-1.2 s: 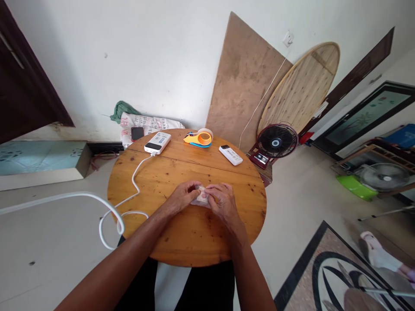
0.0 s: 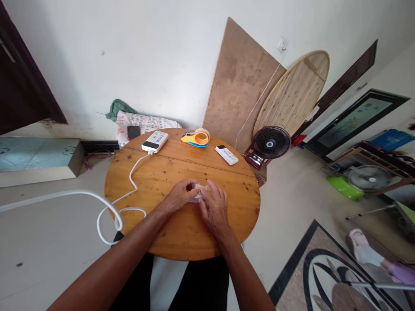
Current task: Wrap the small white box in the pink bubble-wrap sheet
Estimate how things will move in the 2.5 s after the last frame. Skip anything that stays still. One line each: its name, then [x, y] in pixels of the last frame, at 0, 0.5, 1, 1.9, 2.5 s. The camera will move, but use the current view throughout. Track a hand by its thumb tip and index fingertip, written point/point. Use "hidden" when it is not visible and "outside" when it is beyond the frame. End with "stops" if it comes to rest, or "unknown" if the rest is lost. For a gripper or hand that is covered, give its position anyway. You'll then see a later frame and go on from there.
left hand: [201, 190]/[200, 188] [201, 189]/[200, 187] [198, 190]/[200, 186] [195, 188]/[196, 180] [190, 184]/[191, 179]
right hand: [202, 199]/[200, 189] [200, 199]/[200, 187] [200, 199]/[198, 189] [205, 198]/[205, 187] [216, 195]/[214, 184]

